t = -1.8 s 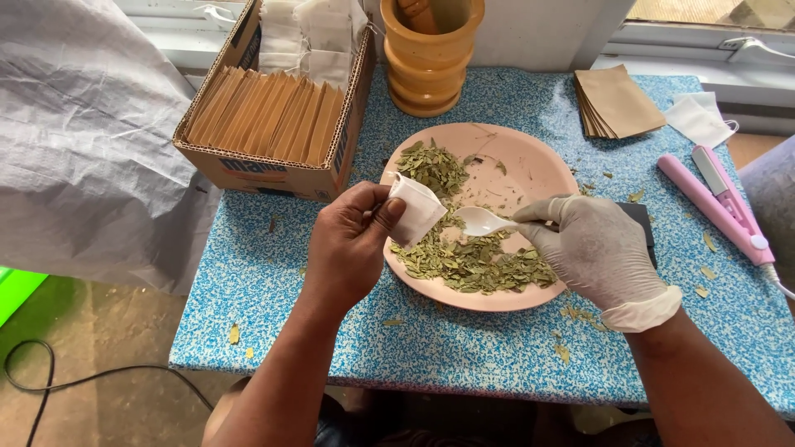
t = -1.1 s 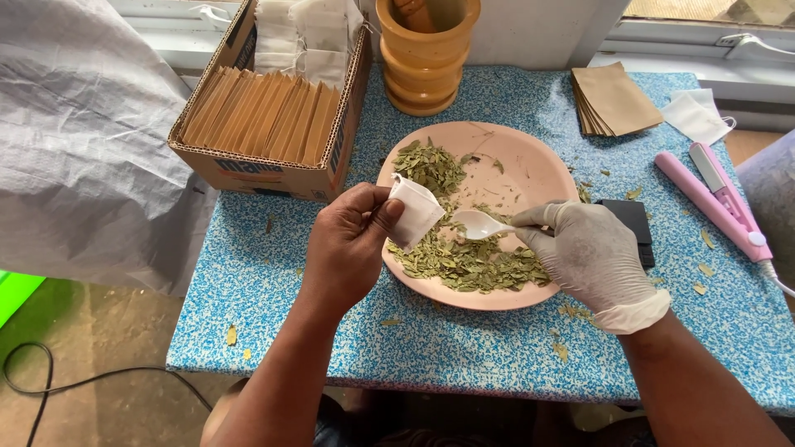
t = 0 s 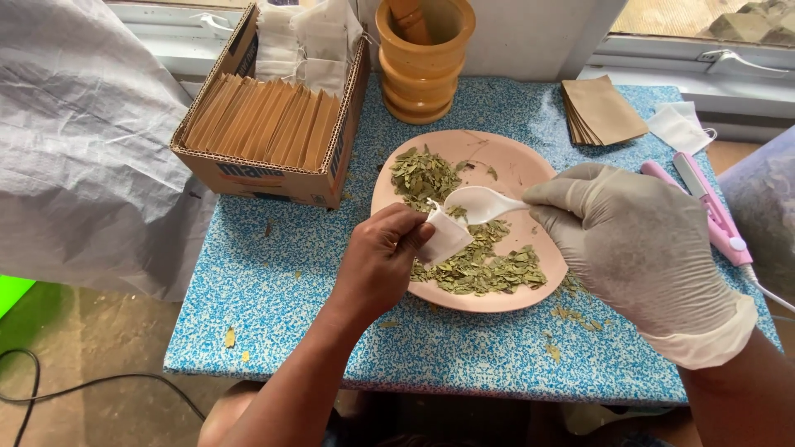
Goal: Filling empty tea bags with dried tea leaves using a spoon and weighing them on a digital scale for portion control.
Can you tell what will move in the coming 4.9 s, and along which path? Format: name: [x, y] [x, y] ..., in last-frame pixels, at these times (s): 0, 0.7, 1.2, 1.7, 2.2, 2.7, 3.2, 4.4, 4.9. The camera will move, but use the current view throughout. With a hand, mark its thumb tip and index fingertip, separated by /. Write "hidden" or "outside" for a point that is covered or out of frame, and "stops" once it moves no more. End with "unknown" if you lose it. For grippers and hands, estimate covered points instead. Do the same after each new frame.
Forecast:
white tea bag: [443, 236] [436, 215] [435, 213] [466, 226] [494, 244] [501, 253] [499, 255] [490, 275] [494, 270]
white plastic spoon: [507, 204] [534, 168] [468, 234] [474, 234] [482, 234] stops
left hand: [430, 228]/[436, 234] [421, 217]/[425, 201] [414, 212]/[428, 196] [445, 228]/[456, 205] [445, 235]/[446, 223] [484, 267]/[490, 249] [498, 291]/[503, 247] [489, 285]/[482, 270] [484, 274]/[483, 265]
right hand: [530, 209]/[527, 189] [546, 188]/[560, 159] [481, 236]/[482, 225] [471, 229]/[478, 220] [509, 261]/[508, 238] [510, 270]/[508, 253] [515, 274]/[511, 260] [488, 288]/[490, 249] [498, 276]/[495, 245]

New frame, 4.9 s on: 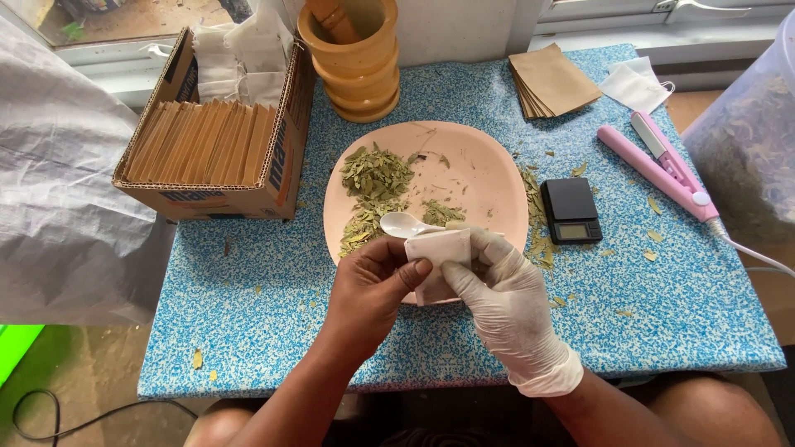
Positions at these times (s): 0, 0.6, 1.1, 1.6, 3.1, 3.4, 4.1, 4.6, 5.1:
white tea bag: [439, 261] [442, 248] [446, 233] [434, 216] [428, 214] [503, 194] [527, 182] [538, 182] [582, 174]
left hand: [428, 266]/[428, 257] [432, 245]/[434, 240] [441, 237]/[439, 231] [424, 219]/[426, 211] [424, 211]/[418, 200] [496, 189]/[492, 181] [533, 174]/[525, 165] [537, 186]/[520, 174] [505, 178]/[499, 160]
right hand: [441, 267]/[438, 235] [444, 254]/[443, 218] [449, 232]/[442, 203] [487, 218]/[481, 176] [595, 192]/[593, 165] [567, 196]/[554, 159] [540, 182]/[541, 171] [546, 182]/[553, 168] [605, 185]/[601, 172]

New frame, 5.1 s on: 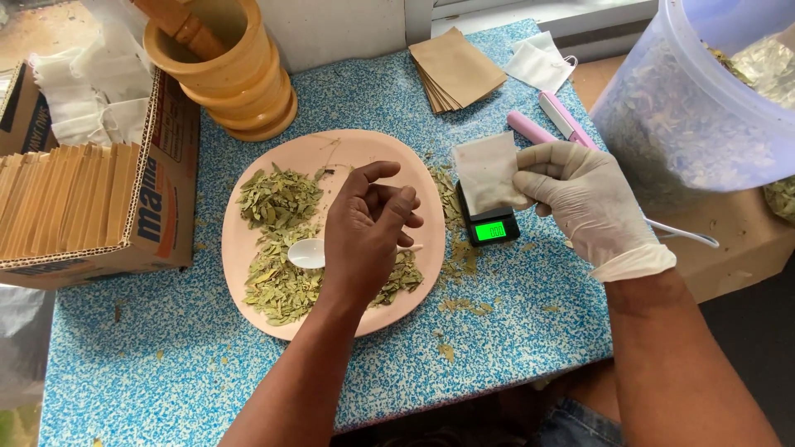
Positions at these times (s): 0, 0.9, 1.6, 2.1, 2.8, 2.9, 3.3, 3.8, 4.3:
right hand: [514, 182]/[508, 168] [513, 182]/[513, 172] [526, 173]/[520, 165] [527, 176]/[521, 168] [528, 168]/[524, 154] [515, 159]/[512, 141] [494, 132]/[480, 119] [496, 135]/[477, 125] [495, 139]/[478, 135]

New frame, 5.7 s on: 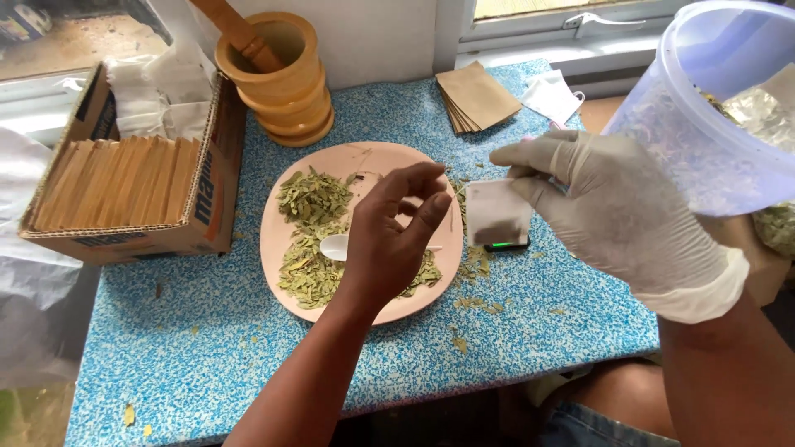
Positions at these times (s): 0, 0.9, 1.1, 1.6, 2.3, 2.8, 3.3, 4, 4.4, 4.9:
white tea bag: [498, 212] [382, 264] [361, 267] [344, 257] [349, 257] [359, 263] [371, 266] [385, 268] [386, 264] [391, 258]
left hand: [446, 198]/[442, 171] [357, 261]/[349, 246] [355, 262]/[344, 226] [345, 255]/[340, 255] [347, 254]/[340, 250] [355, 262]/[349, 256] [363, 263]/[359, 250] [373, 267]/[363, 245] [372, 261]/[361, 235] [377, 254]/[362, 238]
right hand: [512, 180]/[494, 159] [393, 246]/[375, 220] [353, 271]/[347, 235] [337, 300]/[327, 215] [341, 288]/[336, 229] [365, 262]/[364, 213] [373, 265]/[377, 214] [402, 253]/[403, 206] [405, 256]/[408, 206] [416, 258]/[415, 243]

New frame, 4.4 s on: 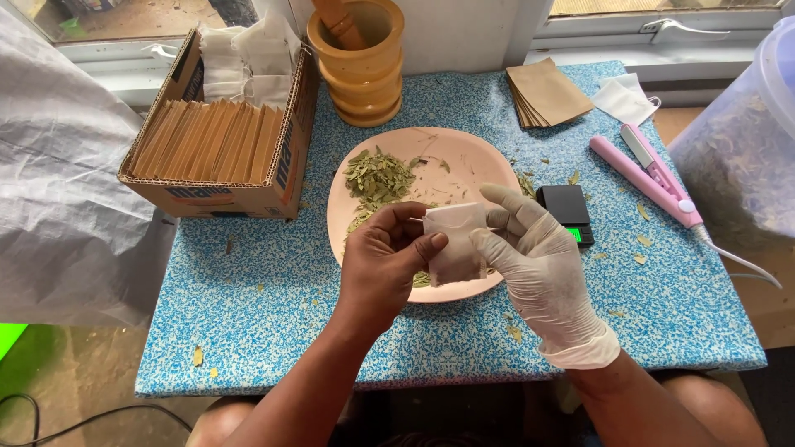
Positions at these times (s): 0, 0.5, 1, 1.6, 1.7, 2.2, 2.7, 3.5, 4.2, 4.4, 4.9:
white tea bag: [456, 243] [458, 238] [507, 213] [573, 184] [571, 187] [565, 196] stops
right hand: [477, 237]/[482, 189] [483, 242]/[483, 227] [532, 219]/[534, 209] [598, 191]/[597, 186] stops

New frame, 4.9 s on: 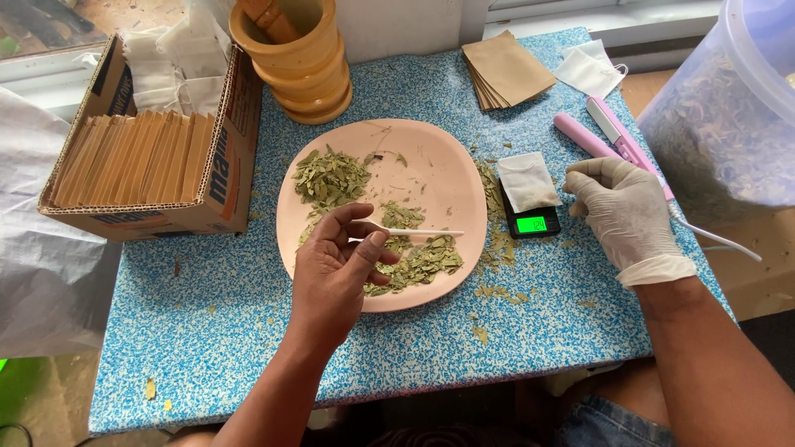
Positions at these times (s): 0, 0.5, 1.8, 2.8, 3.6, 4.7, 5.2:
white tea bag: [528, 181] [528, 181] [360, 219] [292, 227] stops
white plastic spoon: [397, 231] [397, 231] [397, 231] [391, 230] [402, 179] [391, 186] [397, 195]
left hand: [380, 236]/[374, 211] [377, 235]/[374, 210] [331, 249]/[325, 191] [282, 225]/[272, 208] stops
right hand: [564, 176]/[563, 172] [555, 145]/[542, 125] [382, 192]/[359, 163] [402, 236]/[412, 231] [421, 159]/[412, 160] [410, 173]/[394, 173] [416, 183]/[399, 185]

